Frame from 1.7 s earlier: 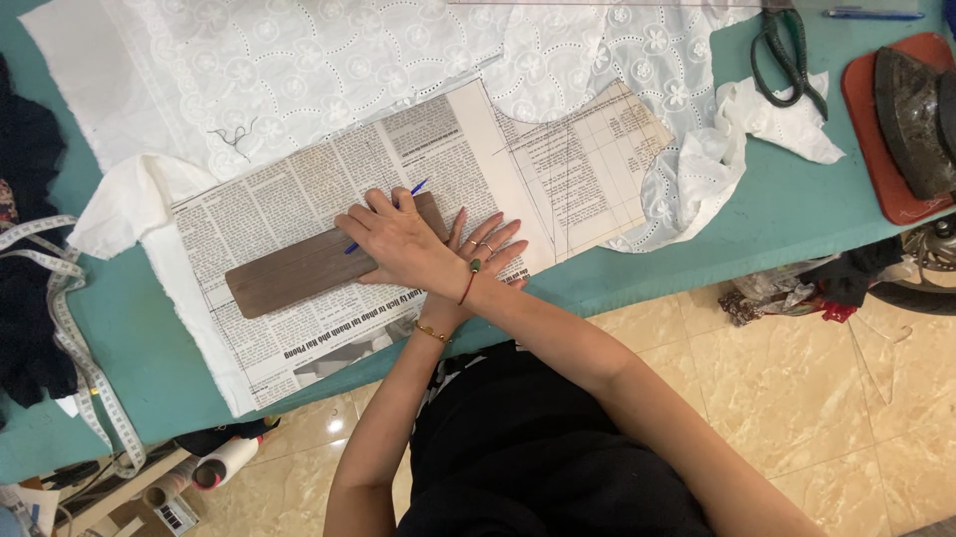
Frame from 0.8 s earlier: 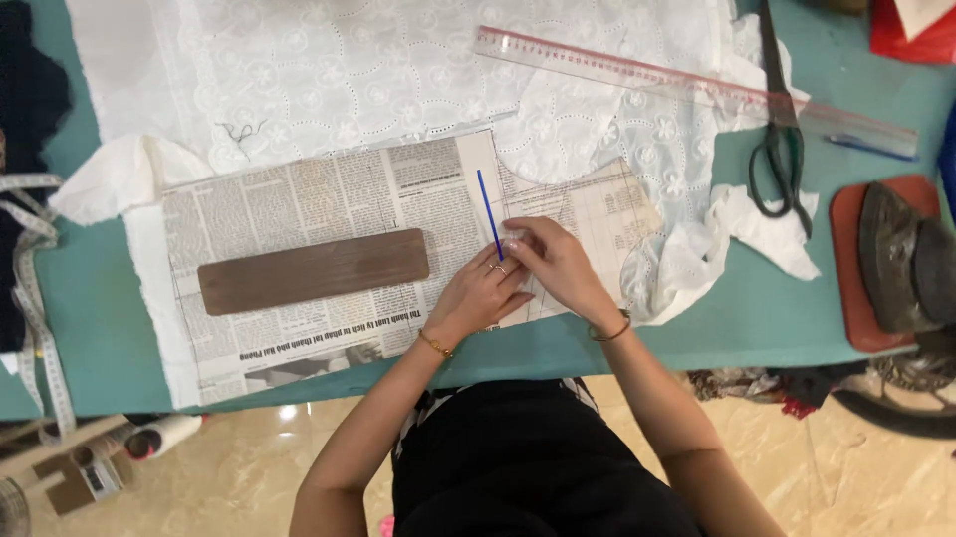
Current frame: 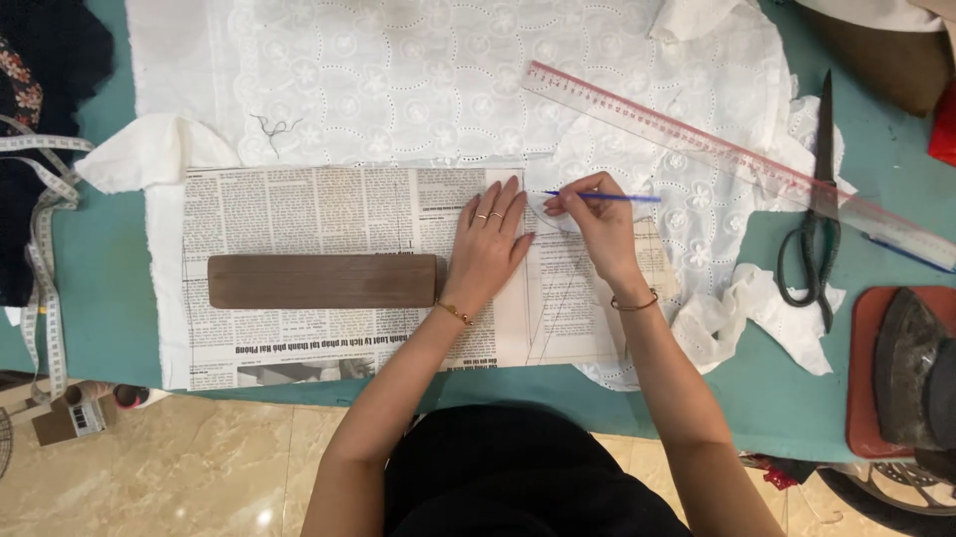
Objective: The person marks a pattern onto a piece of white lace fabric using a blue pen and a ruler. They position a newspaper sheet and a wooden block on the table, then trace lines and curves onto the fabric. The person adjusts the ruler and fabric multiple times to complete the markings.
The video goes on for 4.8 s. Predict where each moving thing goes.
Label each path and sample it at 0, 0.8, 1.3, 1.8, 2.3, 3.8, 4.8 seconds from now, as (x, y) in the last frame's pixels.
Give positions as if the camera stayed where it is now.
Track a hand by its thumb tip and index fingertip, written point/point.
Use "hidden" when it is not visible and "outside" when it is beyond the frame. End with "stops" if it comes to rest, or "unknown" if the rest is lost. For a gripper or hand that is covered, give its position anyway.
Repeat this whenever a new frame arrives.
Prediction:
blue pen: (602, 197) (551, 159) (506, 150) (502, 150) (567, 157) (583, 213) (596, 221)
left hand: (530, 234)/(519, 193) (534, 238)/(520, 198) (532, 237)/(518, 193) (534, 237)/(519, 196) (532, 238)/(515, 199) (544, 268)/(554, 241) (545, 267)/(561, 243)
right hand: (568, 190)/(572, 191) (522, 162)/(530, 164) (483, 160)/(493, 163) (484, 161)/(495, 165) (533, 169)/(543, 170) (554, 217)/(563, 217) (568, 224)/(577, 224)

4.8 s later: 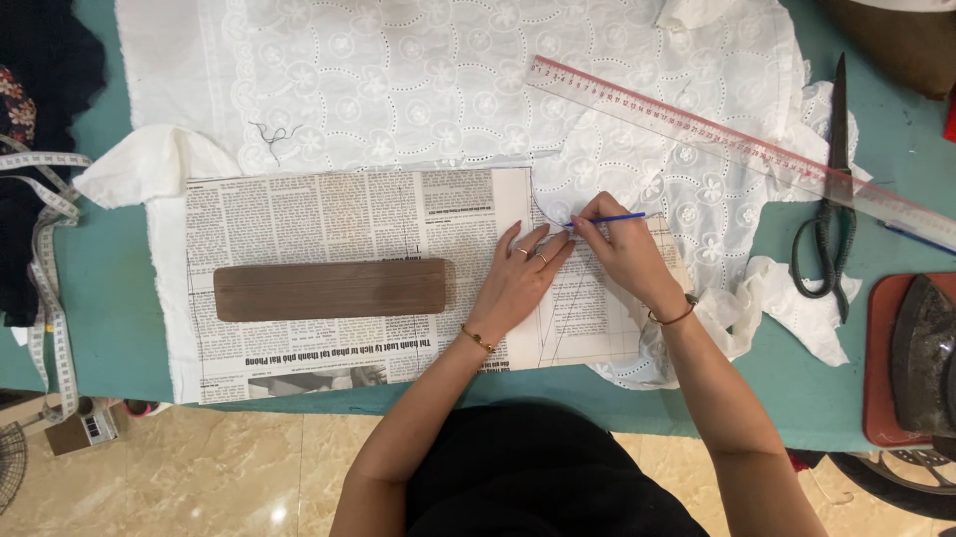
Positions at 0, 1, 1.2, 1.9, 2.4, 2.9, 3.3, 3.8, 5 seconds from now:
blue pen: (605, 219) (614, 222) (618, 222) (573, 178) (553, 166) (560, 150) (560, 159) (556, 151) (556, 145)
left hand: (553, 267)/(569, 242) (551, 266)/(574, 243) (551, 265)/(574, 242) (552, 261)/(568, 237) (556, 261)/(563, 235) (565, 266)/(567, 234) (567, 276)/(530, 198) stops
right hand: (577, 223)/(586, 222) (588, 224)/(598, 224) (589, 224)/(600, 224) (549, 194)/(558, 193) (538, 188)/(548, 190) (537, 171)/(546, 170) (539, 175)/(549, 177) (536, 167)/(545, 168) (531, 156)/(540, 155)

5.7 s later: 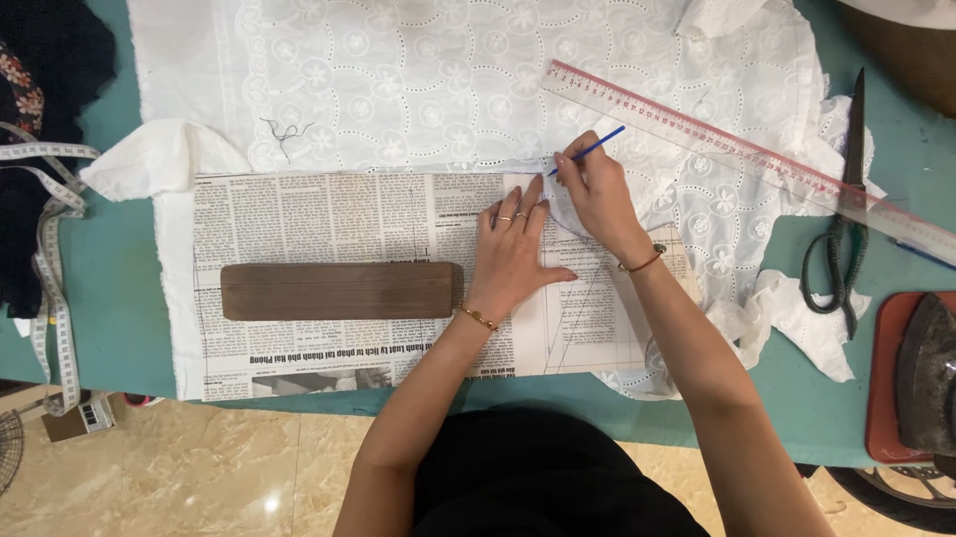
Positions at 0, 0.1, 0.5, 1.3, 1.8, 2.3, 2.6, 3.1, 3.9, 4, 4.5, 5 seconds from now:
blue pen: (587, 151) (585, 156) (578, 168) (584, 150) (591, 191) (585, 185) (583, 176) (585, 184) (610, 201) (613, 207) (616, 212) (622, 221)
left hand: (574, 283)/(543, 207) (570, 281)/(542, 209) (566, 279)/(542, 209) (566, 281)/(542, 207) (571, 272)/(549, 229) (569, 273)/(549, 230) (570, 273)/(550, 230) (570, 273)/(550, 229) (573, 274)/(570, 234) (575, 275)/(574, 236) stops
right hand: (560, 158)/(569, 161) (557, 163)/(566, 165) (555, 175)/(564, 175) (557, 156)/(566, 159) (564, 198)/(573, 198) (559, 195)/(569, 195) (559, 187)/(567, 186) (560, 192)/(570, 192) (580, 213)/(590, 212) (584, 216)/(593, 215) (588, 222)/(597, 220) (594, 226)/(602, 227)

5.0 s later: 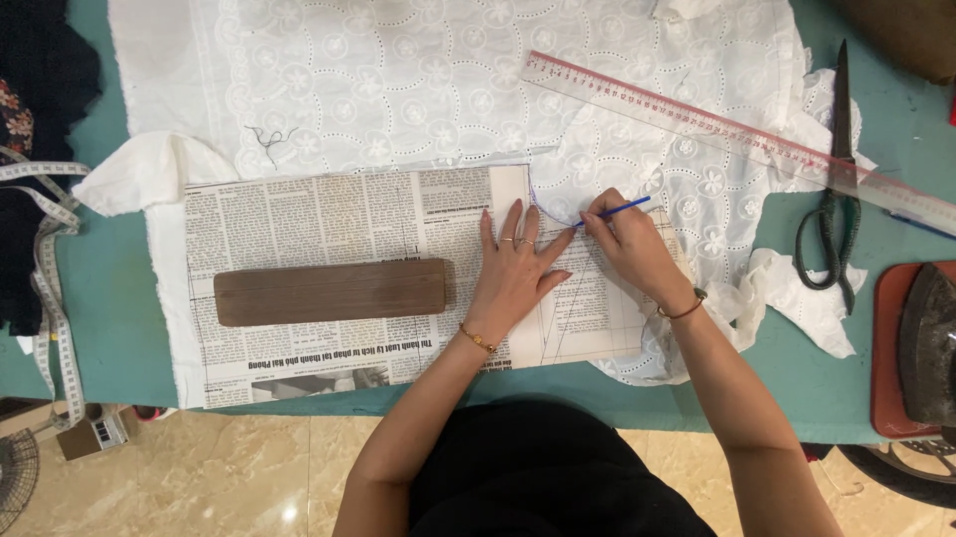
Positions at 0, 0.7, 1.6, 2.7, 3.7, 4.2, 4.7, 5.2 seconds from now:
blue pen: (612, 210) (618, 213) (622, 216) (628, 216) (618, 353) (610, 348) (554, 356) (559, 359)
newspaper pattern sheet: (420, 277) (420, 277) (420, 277) (420, 277) (420, 277) (394, 297) (393, 287) (402, 281)
left hand: (571, 275)/(573, 231) (570, 276)/(573, 232) (571, 277)/(574, 232) (570, 276)/(575, 231) (551, 261)/(552, 219) (539, 251)/(548, 218) (526, 227)/(536, 205) (445, 233)/(403, 156)
right hand: (585, 218)/(594, 218) (591, 218)/(598, 220) (594, 219)/(602, 221) (598, 218)/(604, 220) (611, 318)/(632, 330) (596, 308)/(609, 334) (544, 312)/(558, 333) (533, 330)/(547, 325)

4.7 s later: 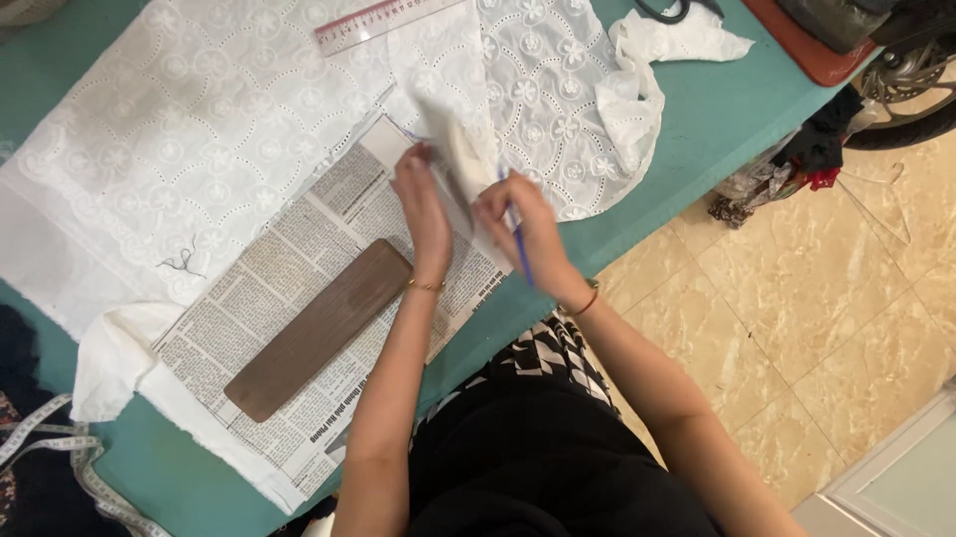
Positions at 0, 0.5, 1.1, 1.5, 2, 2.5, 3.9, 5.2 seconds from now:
blue pen: (517, 231) (525, 232) outside outside outside (631, 329) (607, 353) (614, 215)
clear ruler with red markings: (391, 18) (391, 18) outside outside outside (543, 169) (586, 187) (590, 225)
newspaper pattern sheet: (366, 291) (369, 283) (347, 321) (341, 314) (362, 304) (353, 312) (364, 296) (364, 296)
left hand: (427, 163)/(425, 144) (362, 212)/(282, 180) (287, 275)/(211, 283) (403, 232)/(352, 206) (483, 215)/(455, 206) (491, 200)/(463, 166) (527, 219)/(499, 141) (526, 218)/(502, 143)
right hand: (482, 206)/(502, 210) (488, 227)/(491, 213) outside outside outside (596, 308)/(608, 288) (577, 340)/(591, 329) (598, 208)/(593, 224)

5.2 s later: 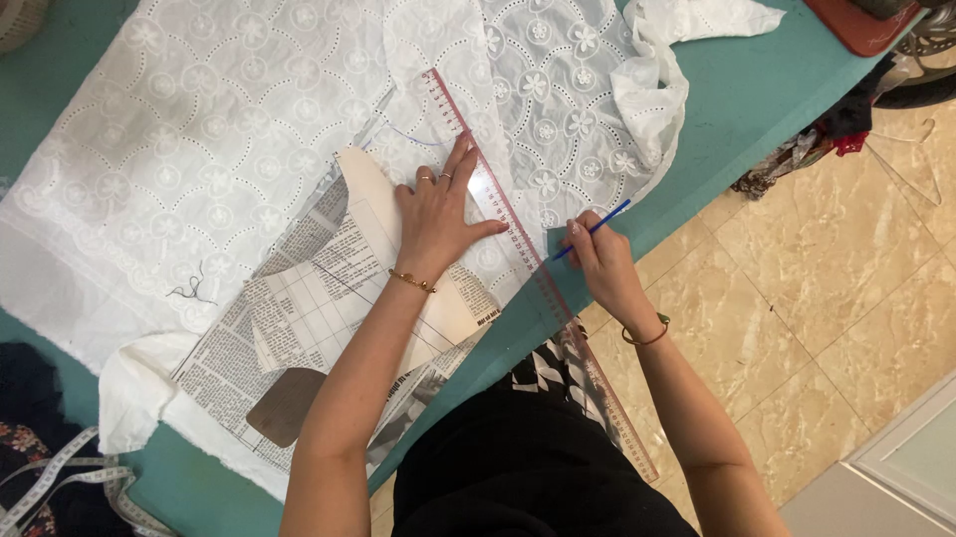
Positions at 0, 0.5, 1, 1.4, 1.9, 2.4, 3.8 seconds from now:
blue pen: (592, 230) (559, 224) (479, 86) (579, 274) (608, 379) (697, 223) (646, 74)
clear ruler with red markings: (535, 272) (536, 275) (540, 279) (537, 278) (528, 256) (579, 76) (542, 51)
newspaper pattern sheet: (332, 321) (332, 321) (332, 321) (332, 321) (332, 321) (342, 347) (385, 330)
left hand: (503, 232)/(472, 154) (504, 235)/(472, 155) (506, 238)/(471, 156) (505, 236)/(472, 157) (504, 235)/(469, 154) (380, 265)/(325, 231) (573, 255)/(539, 210)
right hand: (573, 223)/(571, 239) (540, 226)/(545, 232) (466, 93)/(472, 102) (552, 267)/(558, 266) (579, 381)/(601, 373) (661, 228)/(687, 221) (600, 45)/(589, 52)

